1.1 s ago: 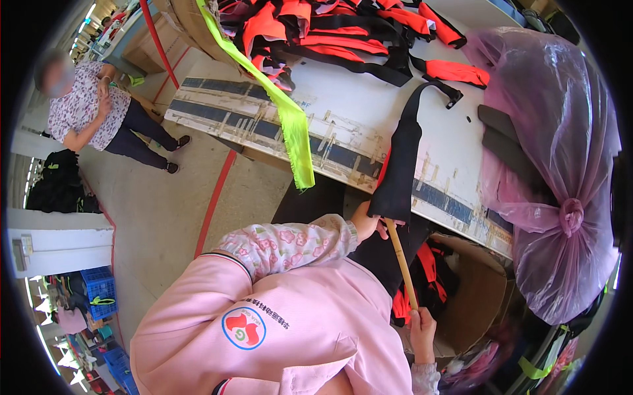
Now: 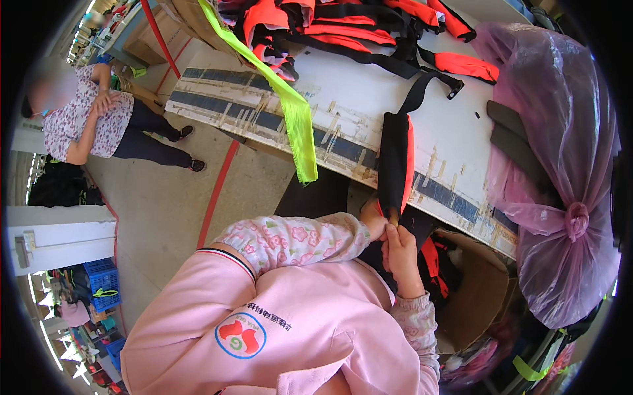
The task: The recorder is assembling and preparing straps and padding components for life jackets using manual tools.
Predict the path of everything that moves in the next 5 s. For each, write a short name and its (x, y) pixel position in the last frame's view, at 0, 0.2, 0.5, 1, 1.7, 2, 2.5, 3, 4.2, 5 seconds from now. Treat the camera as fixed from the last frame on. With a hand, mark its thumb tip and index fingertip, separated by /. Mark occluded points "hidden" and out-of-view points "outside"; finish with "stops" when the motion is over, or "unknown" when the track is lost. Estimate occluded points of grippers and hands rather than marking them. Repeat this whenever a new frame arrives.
black and orange strap sleeve: (396, 163) (399, 167) (397, 168) (395, 167) (410, 176) (406, 169) (406, 168) (398, 166) (395, 143) (404, 135)
wooden stick: (394, 216) (402, 227) (410, 239) (394, 221) (404, 230) (409, 233) (407, 226) (401, 244) (484, 159) (491, 177)
gray foam pad: (516, 152) (516, 152) (516, 152) (516, 152) (516, 152) (516, 152) (516, 152) (516, 152) (516, 152) (467, 251)
left hand: (390, 216)/(395, 216) (392, 210)/(398, 215) (393, 215)/(400, 217) (395, 217)/(398, 217) (400, 212)/(400, 220) (396, 209)/(400, 220) (392, 206)/(396, 219) (387, 208)/(394, 219) (387, 185)/(392, 193) (398, 177)/(406, 189)
right hand: (392, 228)/(385, 241) (400, 242)/(393, 255) (410, 276)/(412, 286) (396, 231)/(390, 241) (405, 236)/(394, 246) (408, 250)/(397, 262) (407, 235)/(396, 245) (399, 273)/(396, 284) (502, 175)/(506, 166) (491, 277)/(506, 261)

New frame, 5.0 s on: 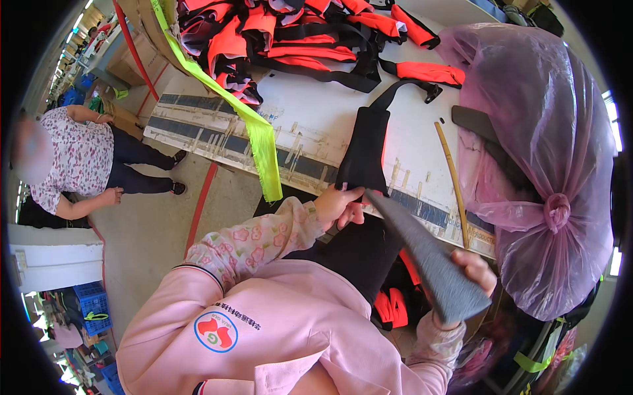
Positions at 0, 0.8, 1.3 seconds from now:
black and orange strap sleeve: (366, 150) (374, 155) (383, 170)
gray foam pad: (430, 259) (377, 222) (371, 217)
left hand: (362, 192)/(372, 203) (374, 203)/(383, 199) (380, 214)/(385, 217)
right hand: (455, 283)/(471, 265) (400, 247)/(393, 219) (377, 226)/(380, 212)

